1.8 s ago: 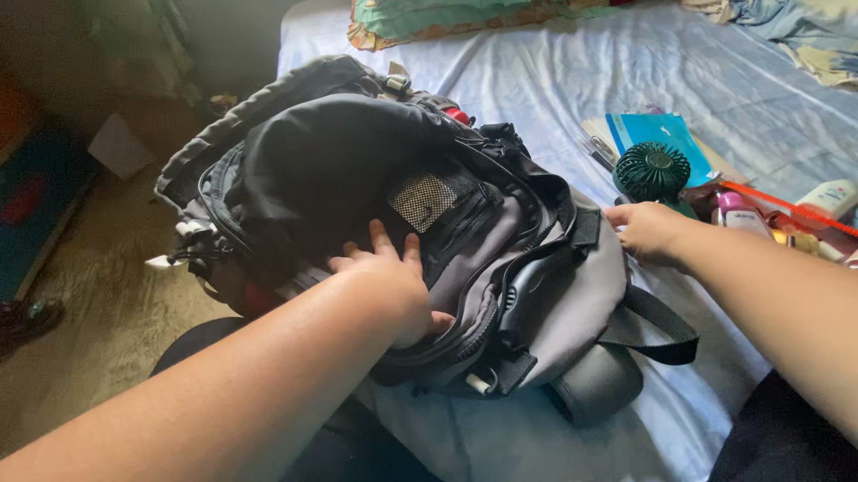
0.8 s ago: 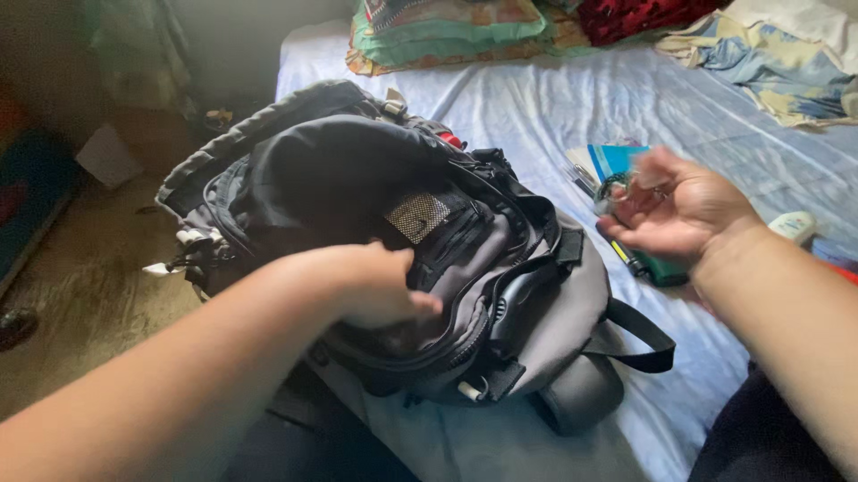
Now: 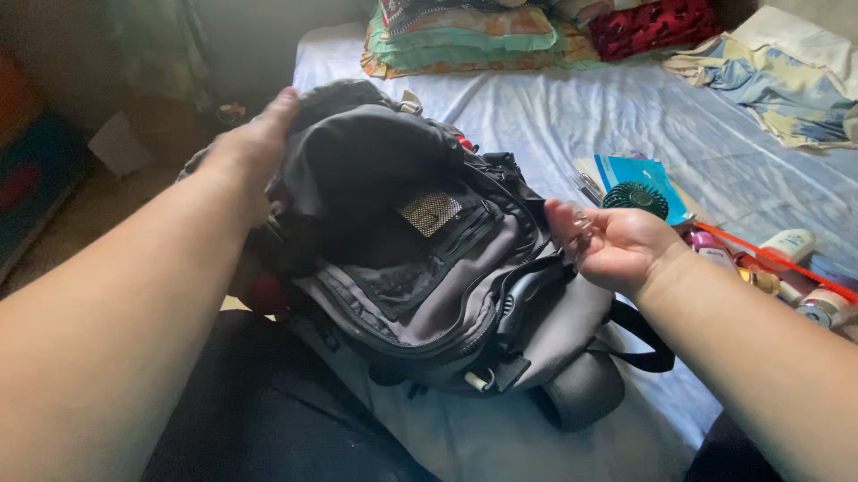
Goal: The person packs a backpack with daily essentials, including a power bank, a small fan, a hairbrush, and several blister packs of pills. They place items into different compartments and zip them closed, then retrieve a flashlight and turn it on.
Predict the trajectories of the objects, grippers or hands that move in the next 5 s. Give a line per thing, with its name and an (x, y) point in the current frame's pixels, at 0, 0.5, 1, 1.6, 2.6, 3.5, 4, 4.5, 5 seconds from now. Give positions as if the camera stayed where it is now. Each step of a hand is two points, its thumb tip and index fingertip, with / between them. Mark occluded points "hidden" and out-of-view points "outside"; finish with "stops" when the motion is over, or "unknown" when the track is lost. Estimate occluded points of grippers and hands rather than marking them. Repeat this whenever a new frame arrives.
gray and black backpack: (409, 244) (402, 245) (404, 243) (403, 244) (392, 246) (404, 243) (406, 247) (412, 247) (411, 236)
bunch of keys with tag: (583, 230) (623, 224) (607, 216) (479, 203) hidden hidden hidden hidden hidden
left hand: (300, 102)/(281, 140) (514, 291)/(511, 271) (484, 235)/(473, 189) (421, 180)/(417, 188) (532, 177)/(520, 176) (467, 245)/(408, 183) (460, 298)/(416, 190) (510, 301)/(489, 196) (308, 59)/(321, 86)
right hand: (577, 207)/(560, 205) (631, 206)/(628, 197) (610, 180)/(607, 184) (480, 197)/(482, 211) (425, 198)/(402, 222) (493, 218)/(491, 211) (527, 228)/(537, 218) (556, 161)/(535, 171) (559, 190)/(557, 195)

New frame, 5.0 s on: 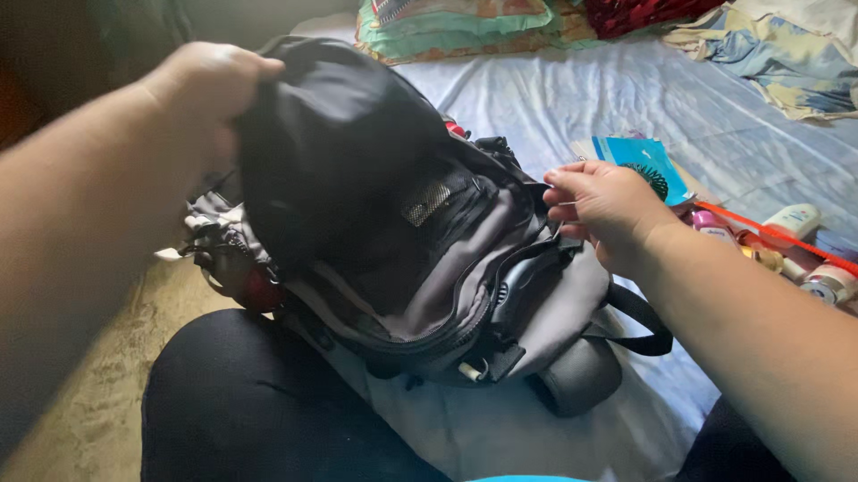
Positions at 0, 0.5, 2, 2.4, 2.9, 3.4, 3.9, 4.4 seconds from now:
gray and black backpack: (402, 230) (394, 236) (398, 237) (403, 235) (402, 234) (403, 233) (390, 236) (387, 239)
small black flashlight: hidden (621, 238) (621, 238) (621, 238) (619, 236) (624, 248) (607, 186) (498, 229)
left hand: (281, 54)/(298, 81) (260, 167)/(253, 158) (410, 294)/(398, 230) (418, 286)/(409, 286) (414, 305)/(410, 303) (411, 305)/(425, 293) (399, 285)/(376, 239) (381, 286)/(373, 273)
right hand: (550, 176)/(549, 180) (497, 238)/(507, 210) (464, 291)/(461, 278) (483, 266)/(482, 260) (609, 245)/(615, 222) (617, 251)/(622, 239) (618, 172)/(611, 175) (497, 198)/(488, 231)

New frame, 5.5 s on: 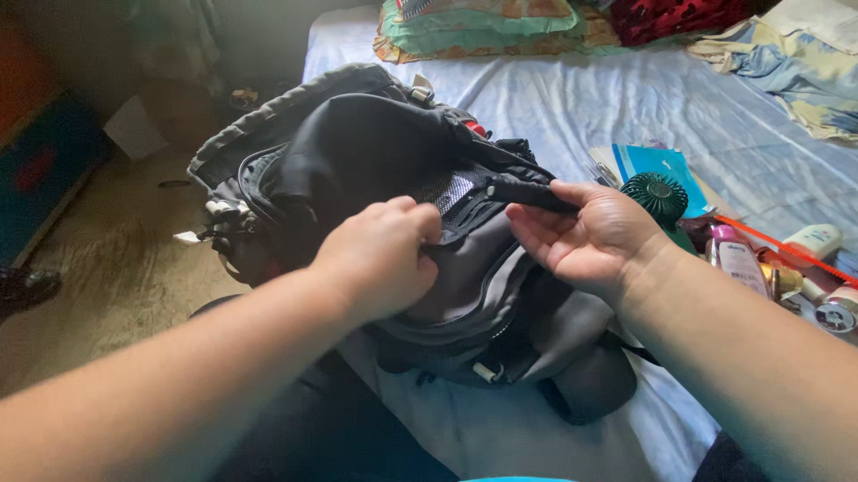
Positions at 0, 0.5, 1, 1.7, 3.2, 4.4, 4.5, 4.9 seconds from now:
small black flashlight: (535, 195) (555, 195) (552, 213) (613, 155) (588, 184) (575, 187) (575, 187) (567, 190)
left hand: (425, 268)/(432, 239) (408, 284)/(414, 276) (410, 311)/(421, 299) (527, 213)/(498, 213) (561, 182)/(565, 205) (524, 179)/(522, 197) (522, 180)/(518, 194) (516, 189)/(515, 200)
right hand: (555, 183)/(533, 193) (567, 182)/(550, 196) (551, 187)/(529, 207) (638, 115)/(623, 134) (596, 147)/(625, 154) (606, 152)/(620, 167) (608, 154)/(616, 167) (600, 156)/(619, 161)

